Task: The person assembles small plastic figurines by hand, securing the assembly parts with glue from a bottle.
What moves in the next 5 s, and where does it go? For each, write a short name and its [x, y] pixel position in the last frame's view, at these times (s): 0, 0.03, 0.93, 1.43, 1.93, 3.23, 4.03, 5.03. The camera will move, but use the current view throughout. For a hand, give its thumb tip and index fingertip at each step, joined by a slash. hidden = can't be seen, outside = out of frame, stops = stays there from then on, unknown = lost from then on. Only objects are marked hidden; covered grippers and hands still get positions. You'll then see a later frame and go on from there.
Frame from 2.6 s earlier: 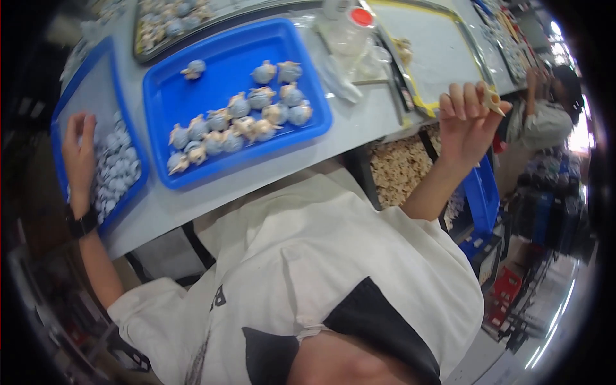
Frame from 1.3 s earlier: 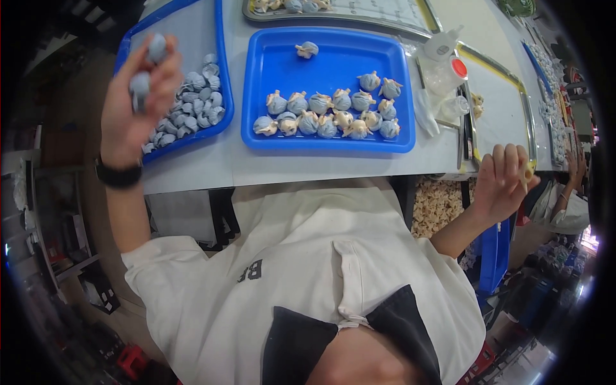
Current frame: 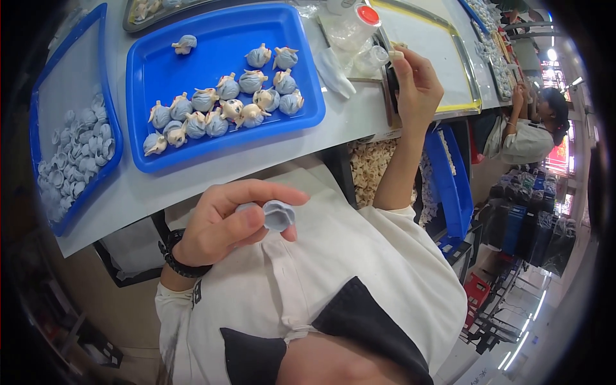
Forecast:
cream figurine head: [397, 54] [396, 54] [381, 53] [401, 57] [290, 168] [239, 62] stops
cream figurine head: hidden hidden hidden hidden hidden hidden [419, 134] [288, 164]
pale blue plastic hair shell: [278, 217] [279, 217] [271, 206] [265, 188] [267, 169] hidden hidden hidden
pale blue plastic hair shell: [246, 210] [247, 209] [243, 204] [232, 192] [226, 185] [189, 176] [284, 195] [268, 186]
left hand: [254, 208]/[295, 198] [255, 210]/[295, 199] [248, 218]/[280, 186] [248, 208]/[268, 163] [269, 192]/[255, 154] [154, 145]/[203, 184] [263, 196]/[300, 169] [271, 204]/[280, 156]
right hand: [397, 56]/[399, 50] [396, 56]/[398, 50] [385, 54]/[390, 43] [407, 62]/[410, 55] [286, 200]/[296, 147] [360, 47]/[365, 17] [438, 143]/[425, 98] [285, 199]/[277, 138]

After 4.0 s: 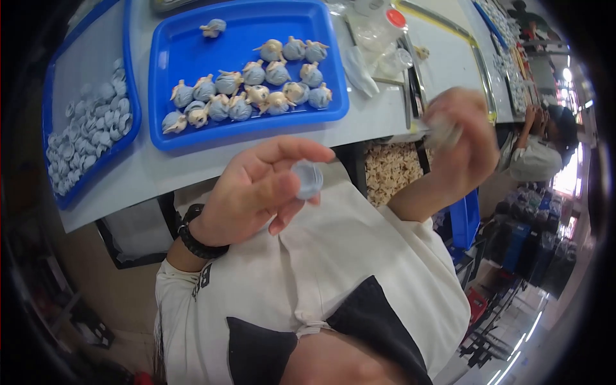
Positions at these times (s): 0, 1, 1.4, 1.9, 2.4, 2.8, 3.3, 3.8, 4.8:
cream figurine head: [439, 132] [312, 149] [439, 85] [412, 61] [400, 54] [396, 55] [409, 60] [365, 115] hidden
pale blue plastic hair shell: [306, 180] [288, 173] [266, 161] [267, 138] [268, 137] [270, 142] [277, 146] [292, 153] hidden
pale blue plastic hair shell: hidden [251, 189] hidden hidden hidden [226, 168] [230, 168] [241, 169] hidden
left hand: [287, 177]/[322, 157] [291, 188]/[302, 145] [241, 161]/[274, 136] [254, 135]/[268, 97] [249, 145]/[268, 107] [254, 156]/[265, 116] [260, 159]/[277, 117] [272, 156]/[287, 131] [230, 130]/[264, 146]
right hand: [457, 141]/[446, 98] [305, 186]/[303, 124] [436, 91]/[447, 69] [414, 66]/[415, 50] [407, 58]/[404, 41] [402, 56]/[399, 43] [413, 66]/[418, 50] [369, 129]/[376, 90] [243, 170]/[248, 123]

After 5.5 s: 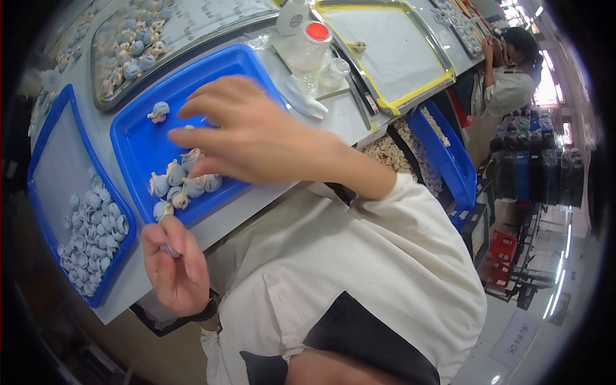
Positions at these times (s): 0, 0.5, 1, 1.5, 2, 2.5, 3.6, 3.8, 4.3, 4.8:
cream figurine head: [358, 46] [356, 55] [353, 63] [344, 62] [339, 63] [342, 64] [344, 65] [348, 64] [324, 181] [257, 213]
pale blue plastic hair shell: [170, 250] [205, 256] [226, 236] [229, 233] [226, 234] [224, 232] [232, 228] [235, 227] [249, 213] [240, 219]
left hand: [152, 254]/[159, 229] [165, 247]/[219, 256] [194, 238]/[224, 217] [194, 234]/[226, 214] [193, 235]/[222, 214] [192, 232]/[222, 211] [209, 242]/[221, 203] [216, 242]/[227, 200] [246, 235]/[232, 188] [212, 223]/[227, 189]
right hand: [199, 169]/[187, 139] [358, 44]/[367, 41] [359, 65]/[355, 55] [352, 64]/[349, 54] [346, 63]/[343, 54] [351, 64]/[346, 53] [352, 64]/[348, 54] [353, 66]/[352, 54] [333, 183]/[328, 141] [266, 219]/[247, 207]

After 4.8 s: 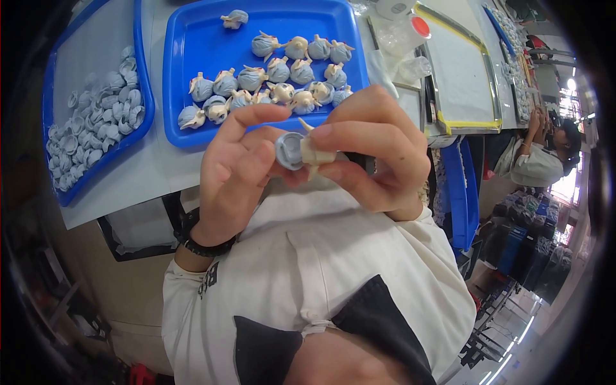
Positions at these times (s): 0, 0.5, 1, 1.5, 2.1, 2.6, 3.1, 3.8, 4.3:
cream figurine head: [317, 151] [300, 152] [283, 157] [290, 148] [298, 139] [342, 52] [291, 33] [309, 39] [336, 39]
pale blue plastic hair shell: [291, 151] [287, 157] [270, 158] [275, 150] [285, 141] [341, 61] [287, 38] [304, 42] [334, 43]
assembled blue-haired figurine head: [235, 19] [235, 19] [235, 19] [235, 19] [235, 19] [235, 19] [263, 48] [277, 45] [314, 41]
left hand: [262, 141]/[286, 116] [257, 140]/[281, 140] [239, 133]/[269, 139] [244, 132]/[288, 131] [258, 136]/[298, 143] [97, 144]/[159, 77] [248, 56]/[269, 36] [279, 75]/[304, 33] [202, 20]/outside
right hand: [321, 163]/[322, 135] [312, 169]/[303, 140] [293, 204]/[269, 135] [265, 191]/[265, 112] [284, 157]/[279, 116] [307, 64]/[331, 41] [294, 44]/[300, 25] [336, 76]/[341, 42] [407, 17]/outside

